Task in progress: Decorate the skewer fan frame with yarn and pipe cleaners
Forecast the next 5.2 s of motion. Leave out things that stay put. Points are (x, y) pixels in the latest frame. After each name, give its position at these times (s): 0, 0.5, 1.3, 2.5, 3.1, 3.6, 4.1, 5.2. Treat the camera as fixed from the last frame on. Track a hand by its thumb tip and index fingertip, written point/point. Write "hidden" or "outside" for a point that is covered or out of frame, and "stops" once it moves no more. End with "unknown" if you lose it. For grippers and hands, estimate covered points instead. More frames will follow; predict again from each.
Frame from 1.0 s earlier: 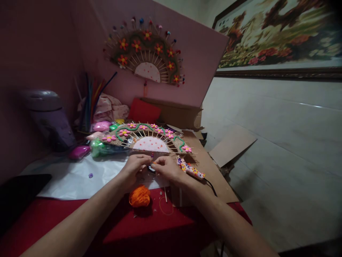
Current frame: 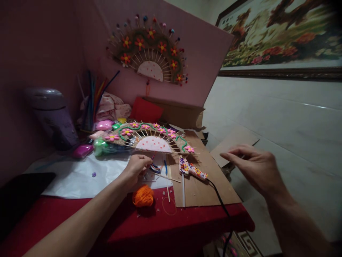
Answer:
orange yarn tassel: (152, 162) (154, 160) (153, 161) (154, 160) (153, 157) (152, 153) stops
left hand: (153, 161)/(150, 164) (155, 161)/(152, 165) (154, 162)/(151, 165) (153, 163)/(151, 165) (150, 159)/(150, 162) (149, 157)/(152, 157) (150, 155)/(152, 156) (152, 153)/(153, 155)
right hand: (223, 152)/(225, 157) (167, 160)/(165, 167) (305, 173)/(294, 188) (160, 169)/(158, 170) (160, 157)/(159, 159) (155, 152)/(154, 154) stops

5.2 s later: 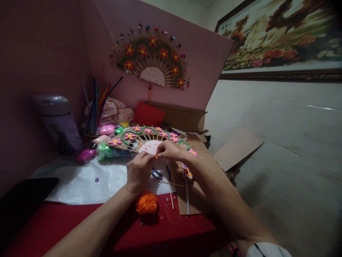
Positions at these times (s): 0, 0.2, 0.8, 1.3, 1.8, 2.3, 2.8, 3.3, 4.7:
orange yarn tassel: (157, 157) (157, 157) (156, 157) (158, 158) (159, 160) (159, 165) (159, 169) stops
left hand: (155, 157)/(156, 159) (156, 157)/(157, 159) (155, 158)/(155, 161) (159, 158)/(156, 163) (161, 161)/(159, 162) (159, 164)/(158, 164) (159, 165)/(157, 165) (159, 167)/(156, 163) (160, 169)/(158, 170)
right hand: (156, 157)/(158, 158) (156, 158)/(158, 158) (156, 157)/(154, 156) (162, 161)/(160, 162) (160, 160)/(159, 163) (163, 171)/(162, 173) (159, 178)/(158, 179) (160, 183)/(159, 186) (162, 182)/(158, 183)

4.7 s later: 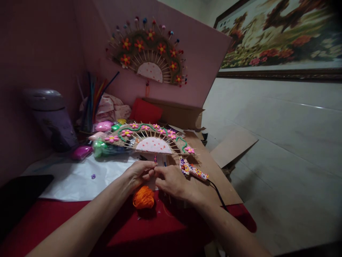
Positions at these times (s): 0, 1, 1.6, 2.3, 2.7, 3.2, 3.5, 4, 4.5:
skewer fan frame with pink flowers: (152, 137) (152, 137) (152, 137) (152, 137) (152, 137) (152, 137) (152, 137) (151, 135) (149, 106)
orange yarn tassel: (156, 165) (157, 167) (158, 167) (158, 167) (158, 167) (155, 166) (155, 163) (156, 157) (156, 150)
left hand: (158, 165)/(156, 166) (157, 166)/(157, 163) (157, 168)/(158, 163) (158, 166)/(158, 163) (158, 166)/(158, 162) (156, 163)/(153, 163) (143, 148)/(144, 148) (143, 148)/(142, 148) (154, 149)/(156, 142)
right hand: (159, 178)/(155, 179) (164, 178)/(162, 179) (165, 179)/(163, 182) (163, 179)/(161, 181) (163, 179)/(161, 182) (162, 173)/(163, 177) (167, 156)/(167, 159) (166, 146)/(168, 148) (168, 131)/(171, 135)

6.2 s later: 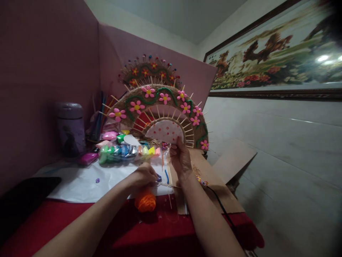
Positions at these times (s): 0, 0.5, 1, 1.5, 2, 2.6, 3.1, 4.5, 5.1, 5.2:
skewer fan frame with pink flowers: (161, 116) (155, 121) (146, 142) stops
orange yarn tassel: (162, 160) (159, 160) (156, 166) (154, 172) (152, 170) (149, 169) (148, 172) (147, 160) stops
dark thread snips: (158, 178) (154, 176) (154, 176) (154, 176) (156, 173) (160, 169) (165, 163) (160, 156) (161, 152) (161, 152)
left hand: (159, 180)/(158, 181) (150, 157)/(151, 147) (149, 158)/(152, 155) (155, 168)/(156, 166) (154, 173)/(154, 169) (150, 174)/(152, 173) (147, 179)/(148, 177) (146, 160)/(144, 160) (152, 160)/(149, 161) (152, 159)/(149, 161)
right hand: (178, 139)/(179, 140) (173, 140)/(175, 142) (161, 150)/(162, 150) (171, 154)/(171, 156) (157, 174)/(157, 173) (175, 172)/(168, 171) (166, 163)/(161, 167) (153, 159)/(152, 162) (158, 155)/(153, 160) (163, 153)/(155, 161)

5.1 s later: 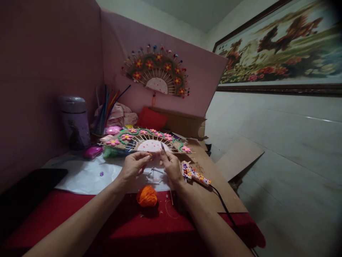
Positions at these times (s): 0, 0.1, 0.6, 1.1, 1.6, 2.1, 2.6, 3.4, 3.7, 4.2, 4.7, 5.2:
orange yarn tassel: (152, 154) (151, 154) (153, 157) (153, 158) (154, 159) (154, 156) (156, 163) hidden hidden (155, 159) (154, 164) (154, 164)
dark thread snips: (164, 149) (163, 149) hidden hidden hidden (163, 152) (163, 162) (165, 165) (171, 158) (177, 153) (172, 157) (171, 162)
left hand: (155, 156)/(151, 157) (154, 155)/(151, 157) (153, 156)/(151, 159) (154, 159)/(154, 162) (155, 161)/(153, 166) (155, 159)/(153, 160) (160, 167)/(159, 169) (159, 168)/(158, 170) (149, 173)/(148, 177) (156, 164)/(159, 158) (158, 160)/(158, 157) (153, 165)/(155, 163)
right hand: (161, 151)/(156, 156) (165, 150)/(157, 157) (156, 160)/(154, 162) (155, 161)/(154, 162) (156, 163)/(156, 164) (162, 155)/(161, 157) (157, 160)/(155, 163) (158, 167)/(158, 176) (163, 157)/(163, 164) (167, 153)/(167, 156) (170, 148)/(164, 159) (164, 165)/(167, 160)

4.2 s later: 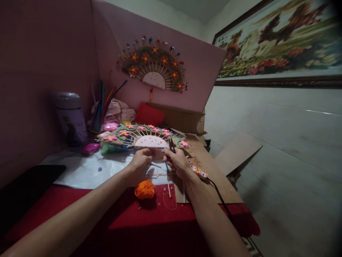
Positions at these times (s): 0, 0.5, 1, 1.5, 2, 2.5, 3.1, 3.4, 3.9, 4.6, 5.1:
orange yarn tassel: (153, 154) (152, 159) (151, 159) (150, 158) (154, 157) (153, 159) (154, 159) (155, 161) (151, 162) (151, 162) (148, 164)
dark thread snips: (172, 147) (167, 150) (167, 156) (163, 157) (159, 161) (159, 161) (159, 161) (159, 161) (159, 161) (159, 161) hidden
thin wooden skewer: (165, 174) (165, 174) (165, 174) (165, 174) (165, 174) (160, 168) (160, 157) (159, 157) (158, 156) (156, 157) (154, 161)
right hand: (164, 147)/(164, 151) (167, 143)/(161, 154) (162, 159)/(165, 155) (166, 160)/(169, 157) (163, 158)/(162, 156) (167, 170)/(163, 170) (168, 157)/(163, 156) (167, 156)/(162, 156) (167, 156)/(163, 156) (166, 157)/(161, 157) (162, 161)/(159, 163)

